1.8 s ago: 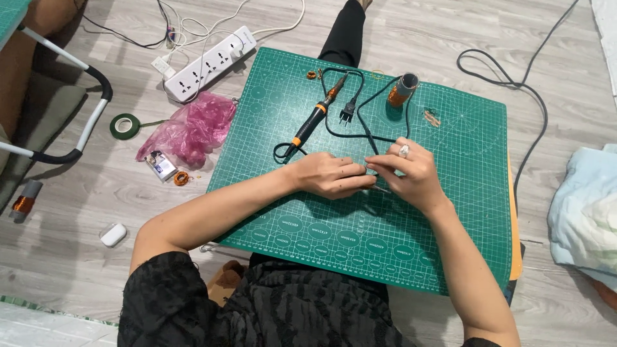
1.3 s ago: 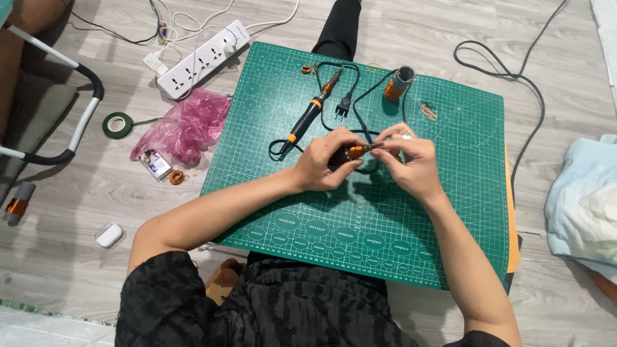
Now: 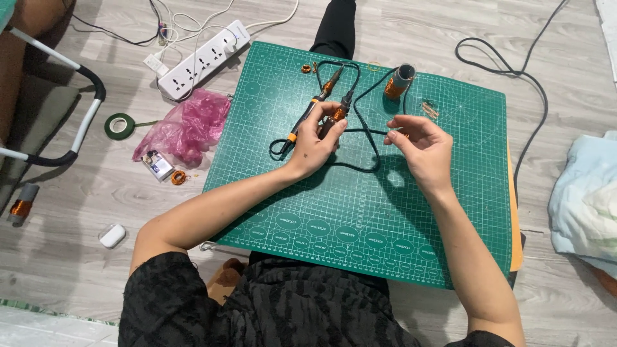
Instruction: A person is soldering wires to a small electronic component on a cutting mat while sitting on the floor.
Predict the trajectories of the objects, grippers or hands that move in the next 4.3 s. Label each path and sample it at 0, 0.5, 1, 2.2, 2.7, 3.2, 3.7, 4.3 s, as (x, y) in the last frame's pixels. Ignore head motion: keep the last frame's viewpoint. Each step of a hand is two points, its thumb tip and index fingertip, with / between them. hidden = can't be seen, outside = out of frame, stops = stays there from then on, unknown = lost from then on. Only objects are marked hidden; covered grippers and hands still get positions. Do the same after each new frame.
small copper wire coil: hidden (396, 133) (380, 149) (401, 136) (387, 151) (424, 128) (430, 118) hidden
left hand: (342, 120)/(342, 107) (339, 119)/(339, 108) (339, 119)/(339, 108) (338, 116)/(336, 105) (337, 115)/(336, 105) (339, 117)/(339, 106) (340, 119)/(339, 107) (332, 110)/(334, 101)
right hand: (390, 134)/(397, 115) (383, 136)/(398, 128) (366, 154)/(376, 143) (391, 149)/(403, 125) (376, 158)/(377, 143) (402, 126)/(418, 118) (429, 119)/(437, 112) (386, 162)/(386, 151)

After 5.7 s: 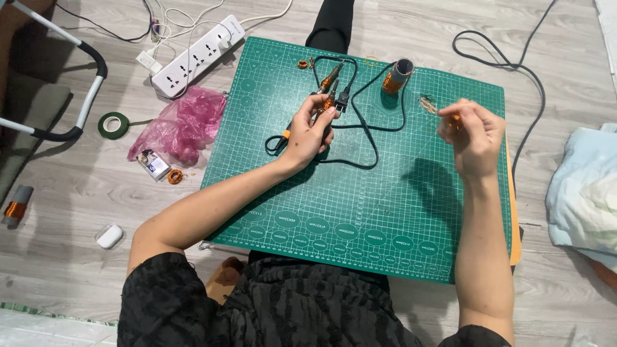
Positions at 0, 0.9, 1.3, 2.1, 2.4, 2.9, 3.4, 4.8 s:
screwdriver wound with copper wire: (329, 102) (330, 102) (330, 103) (331, 104) (332, 105) (332, 105) (330, 105) (188, 49)
small copper wire coil: (456, 120) (480, 90) (491, 100) (502, 91) (529, 87) (479, 124) hidden hidden
left hand: (330, 107)/(332, 99) (334, 111)/(333, 99) (334, 112)/(334, 100) (335, 112)/(335, 101) (336, 113)/(336, 102) (336, 113)/(335, 102) (332, 109)/(332, 100) (196, 47)/(190, 40)
right hand: (463, 106)/(442, 110) (473, 92)/(487, 84) (505, 97)/(486, 91) (495, 88)/(510, 85) (542, 91)/(532, 80) (487, 100)/(476, 132) (428, 134)/(429, 128) (434, 137)/(430, 129)

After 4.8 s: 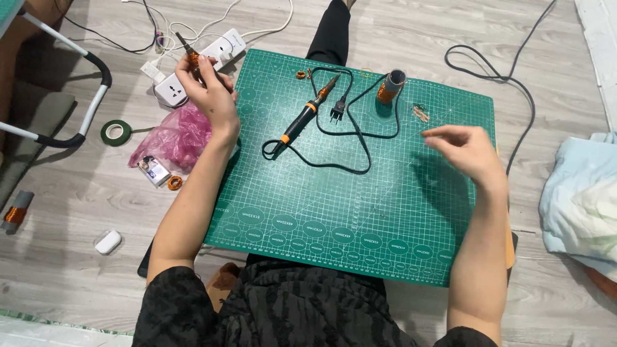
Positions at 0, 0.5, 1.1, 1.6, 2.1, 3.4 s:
screwdriver wound with copper wire: (194, 60) (205, 61) (201, 63) (202, 62) (314, 107) (337, 144)
small copper wire coil: hidden (516, 102) (565, 132) (570, 129) (426, 139) (404, 162)
left hand: (201, 58)/(196, 51) (213, 59)/(209, 54) (210, 61)/(205, 58) (210, 61)/(207, 57) (317, 114)/(321, 99) (337, 151)/(338, 140)
right hand: (430, 143)/(426, 136) (511, 104)/(525, 91) (588, 134)/(573, 116) (585, 128)/(569, 117) (415, 138)/(423, 136) unknown

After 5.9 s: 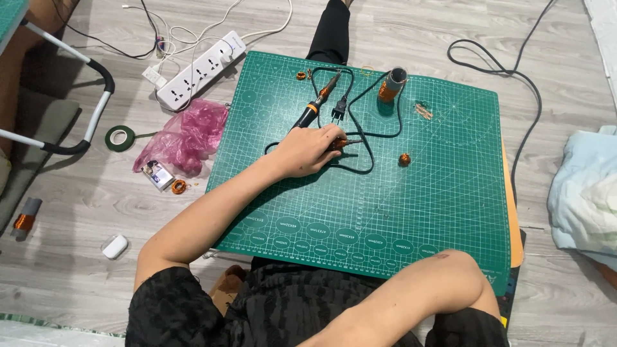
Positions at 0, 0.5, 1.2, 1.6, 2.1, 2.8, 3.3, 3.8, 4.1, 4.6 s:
screwdriver wound with copper wire: (339, 143) (339, 143) (341, 138) (342, 123) (351, 139) (353, 144) (355, 158) (350, 140) (354, 152) (362, 152)
left hand: (337, 151)/(339, 137) (337, 151)/(339, 138) (340, 146)/(340, 132) (346, 132)/(343, 117) (356, 147)/(358, 131) (355, 153)/(357, 136) (355, 167)/(363, 140) (354, 150)/(355, 133) (350, 164)/(359, 145) (352, 154)/(366, 139)

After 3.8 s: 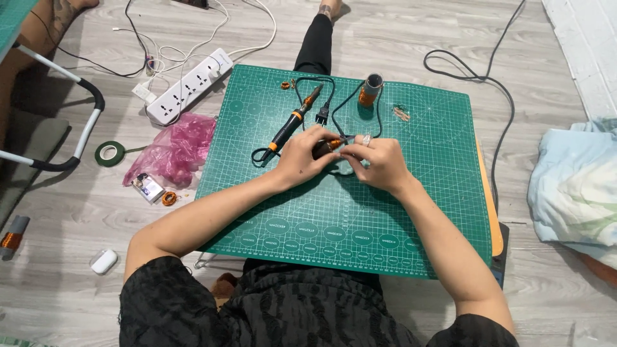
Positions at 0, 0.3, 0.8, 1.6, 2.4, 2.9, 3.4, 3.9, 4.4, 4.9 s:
screwdriver wound with copper wire: (334, 145) (339, 155) (345, 155) (345, 153) (346, 163) (333, 135) (344, 153) (338, 150) (340, 139) (347, 155)
left hand: (338, 154)/(338, 137) (335, 167)/(343, 149) (337, 158)/(348, 143) (339, 155)/(348, 138) (339, 163)/(349, 150) (329, 144)/(337, 129) (343, 155)/(351, 140) (336, 156)/(346, 139) (338, 148)/(345, 129) (338, 160)/(350, 131)
right hand: (343, 151)/(342, 152) (349, 143)/(349, 148) (352, 144)/(354, 141) (351, 140)/(352, 139) (351, 140)/(351, 140) (347, 148)/(343, 151) (354, 144)/(348, 140) (351, 143)/(352, 148) (349, 142)/(345, 140) (355, 136)/(352, 142)

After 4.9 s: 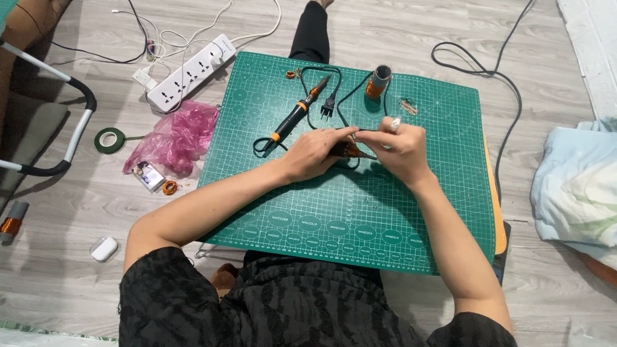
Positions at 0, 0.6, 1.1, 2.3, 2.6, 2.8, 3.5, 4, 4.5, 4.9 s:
screwdriver wound with copper wire: (352, 150) (344, 137) (352, 149) (353, 147) (339, 124) (341, 140) (335, 120) (343, 137) (354, 149) (345, 135)
left hand: (342, 155)/(356, 126) (336, 144)/(347, 122) (348, 150)/(359, 138) (347, 153)/(355, 137) (335, 138)/(341, 118) (338, 146)/(349, 130) (337, 131)/(339, 112) (338, 143)/(347, 128) (348, 148)/(362, 143) (346, 138)/(352, 125)
right hand: (361, 131)/(358, 136) (352, 141)/(349, 142) (359, 141)/(356, 137) (358, 138)/(358, 136) (349, 143)/(345, 142) (355, 139)/(353, 141) (354, 134)/(350, 136) (351, 140)/(349, 143) (361, 134)/(356, 135) (359, 136)/(353, 134)

